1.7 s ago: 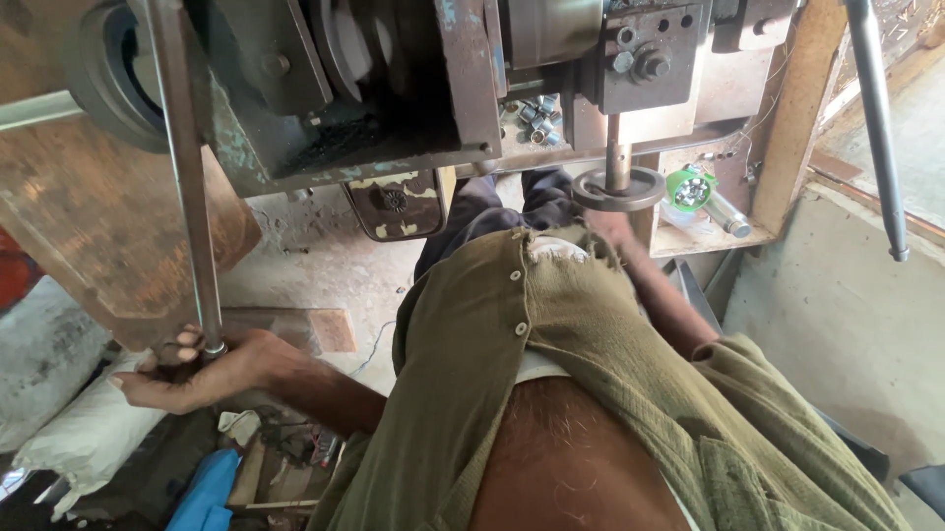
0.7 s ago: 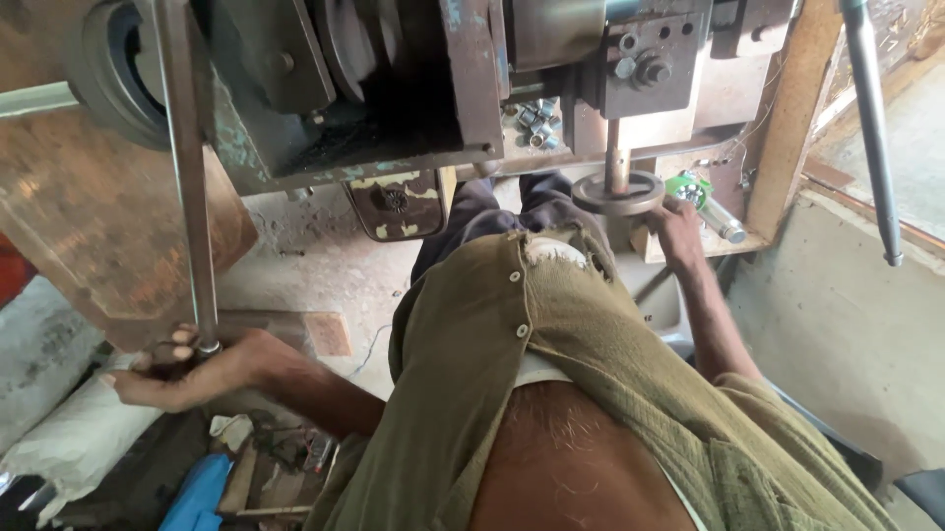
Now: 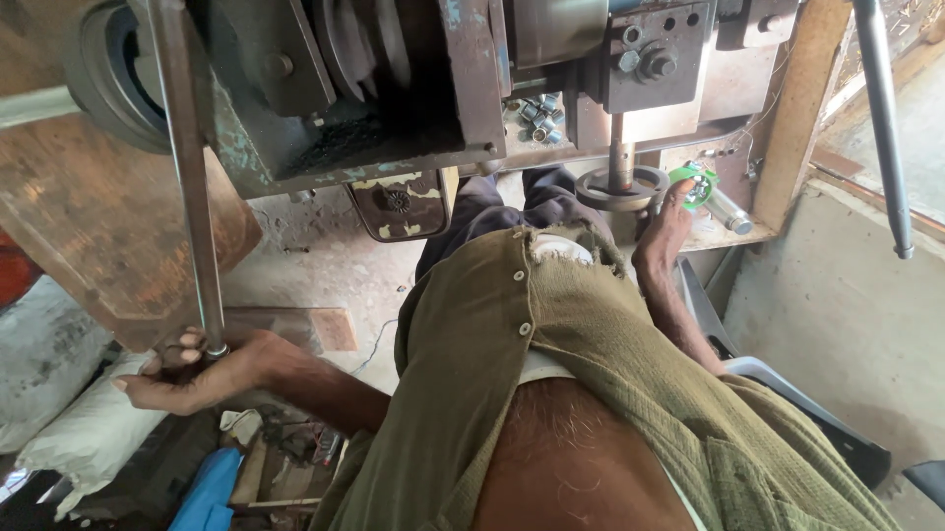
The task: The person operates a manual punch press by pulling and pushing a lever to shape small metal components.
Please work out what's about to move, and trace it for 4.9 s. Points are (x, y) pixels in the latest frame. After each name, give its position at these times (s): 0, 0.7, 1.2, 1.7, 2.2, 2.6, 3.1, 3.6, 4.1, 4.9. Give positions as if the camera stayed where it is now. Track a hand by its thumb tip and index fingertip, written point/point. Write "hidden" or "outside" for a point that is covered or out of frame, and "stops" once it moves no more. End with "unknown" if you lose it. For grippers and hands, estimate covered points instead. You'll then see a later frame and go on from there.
left hand: (120, 388)/(167, 369) (129, 389)/(167, 365) (147, 384)/(178, 360) (176, 338)/(123, 376) (128, 386)/(162, 363) (128, 388)/(162, 364) (136, 387)/(170, 361) (128, 383)/(172, 363) (133, 384)/(157, 357) (128, 391)/(163, 366)
right hand: (693, 187)/(653, 209) (571, 197)/(567, 204) (607, 207)/(596, 196) (641, 212)/(632, 213) (664, 195)/(630, 216) (698, 188)/(659, 212) (626, 201)/(607, 213) (611, 222)/(597, 217) (607, 219)/(598, 217) (692, 189)/(650, 204)

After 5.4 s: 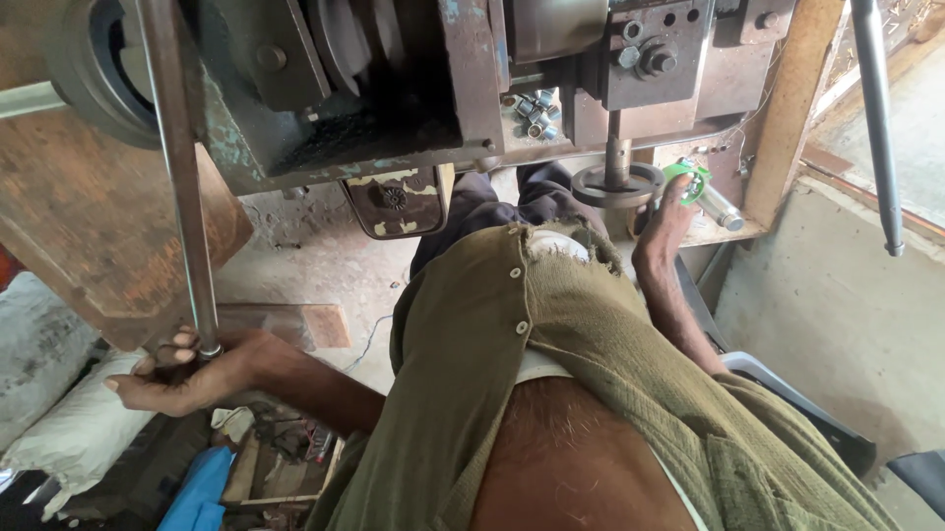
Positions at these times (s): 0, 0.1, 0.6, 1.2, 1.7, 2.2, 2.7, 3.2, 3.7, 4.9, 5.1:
left hand: (123, 391)/(154, 363) (121, 389)/(155, 363) (116, 384)/(160, 364) (162, 342)/(96, 386) (148, 375)/(113, 365) (113, 388)/(155, 366) (115, 385)/(155, 364) (141, 382)/(168, 352) (173, 333)/(103, 376) (117, 384)/(164, 366) (114, 386)/(159, 363)
right hand: (675, 179)/(651, 187) (629, 191)/(611, 207) (605, 221)/(591, 220) (622, 209)/(614, 199) (672, 192)/(629, 212) (697, 178)/(660, 190) (585, 186)/(584, 182) (607, 199)/(593, 192) (628, 201)/(626, 192) (598, 199)/(586, 205) (609, 188)/(604, 187)

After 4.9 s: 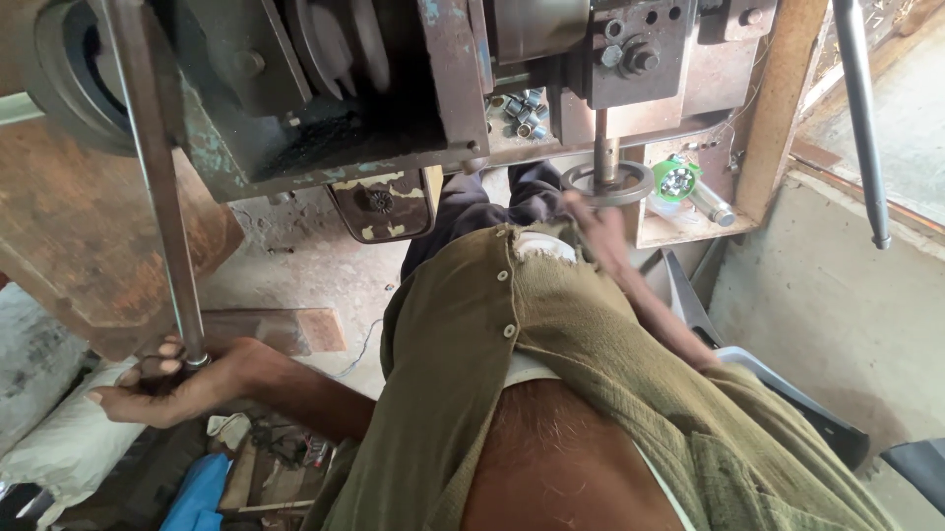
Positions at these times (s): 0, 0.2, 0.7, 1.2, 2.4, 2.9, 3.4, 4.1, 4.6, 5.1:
left hand: (99, 400)/(148, 379) (96, 402)/(143, 378) (125, 398)/(141, 372) (91, 400)/(129, 374) (88, 396)/(135, 375) (108, 401)/(147, 380) (88, 399)/(129, 371) (95, 404)/(134, 376) stops
right hand: (585, 196)/(574, 202) (596, 185)/(591, 185) (597, 184)/(578, 186) (594, 194)/(591, 188) (567, 201)/(558, 207) (572, 198)/(562, 195) (614, 209)/(601, 202) (671, 176)/(634, 198) (639, 179)/(613, 197) (608, 212)/(595, 210)

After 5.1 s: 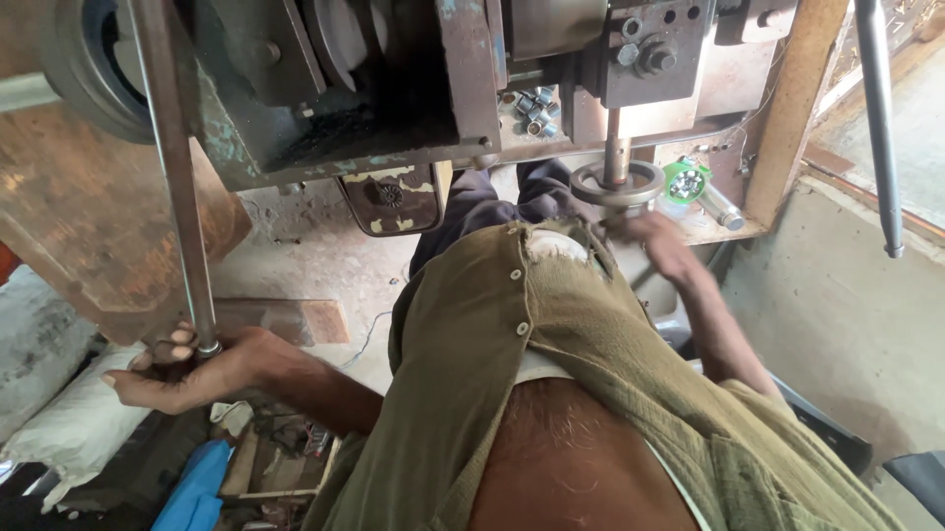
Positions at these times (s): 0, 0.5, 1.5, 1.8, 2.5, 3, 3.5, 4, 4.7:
right hand: (623, 215)/(610, 213) (581, 202)/(579, 188) (690, 181)/(650, 199) (692, 175)/(659, 192) (595, 220)/(589, 222) (597, 213)/(588, 200) (609, 204)/(605, 211) (694, 178)/(652, 194) (629, 194)/(617, 194)

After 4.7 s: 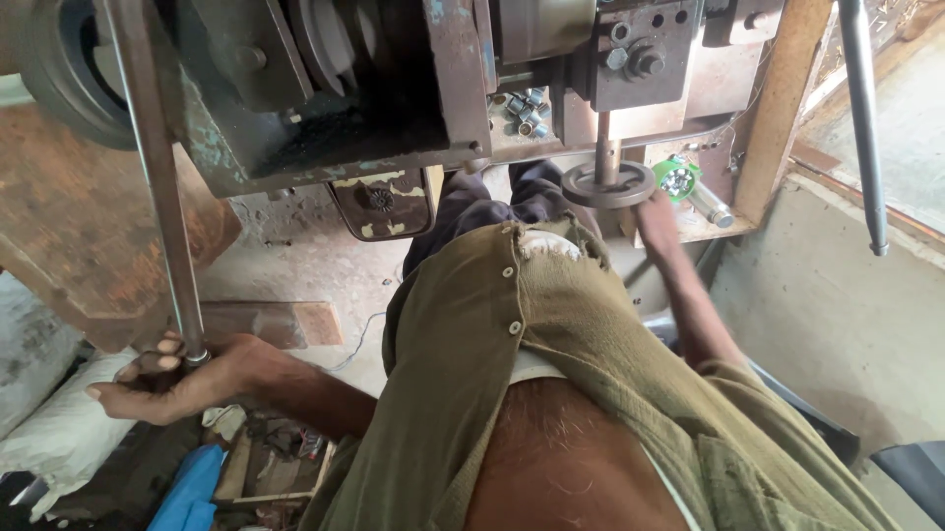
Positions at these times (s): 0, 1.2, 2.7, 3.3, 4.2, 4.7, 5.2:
long steel lever: (162, 178) (165, 174) (179, 182) (190, 178) (161, 163) (159, 165) (170, 166)
left hand: (101, 397)/(145, 375) (99, 391)/(142, 371) (119, 388)/(154, 363) (129, 387)/(156, 366) (104, 396)/(138, 369) (103, 390)/(142, 366) (107, 388)/(147, 363)
right hand: (621, 194)/(609, 194) (635, 187)/(612, 204) (586, 194)/(579, 194) (585, 190)/(583, 184) (608, 204)/(601, 205) (685, 182)/(647, 203) (589, 204)/(582, 206)

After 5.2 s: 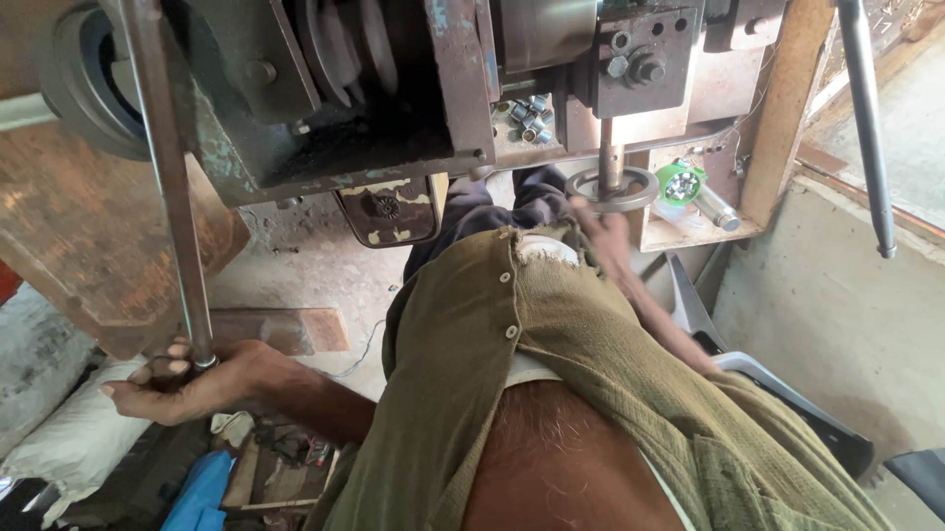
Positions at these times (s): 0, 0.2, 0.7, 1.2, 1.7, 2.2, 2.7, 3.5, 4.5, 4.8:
left hand: (116, 399)/(154, 374) (122, 396)/(152, 373) (141, 400)/(173, 376) (149, 367)/(99, 395) (103, 405)/(141, 382) (108, 406)/(148, 382) (107, 404)/(145, 381) (130, 402)/(169, 373) (105, 404)/(151, 383) (106, 401)/(148, 379)
right hand: (588, 206)/(581, 208) (605, 193)/(596, 188) (604, 193)/(587, 192) (568, 211)/(557, 203) (578, 207)/(577, 198) (679, 179)/(639, 202) (645, 188)/(621, 210) (593, 188)/(578, 187) (631, 198)/(602, 215) (638, 197)/(610, 205)

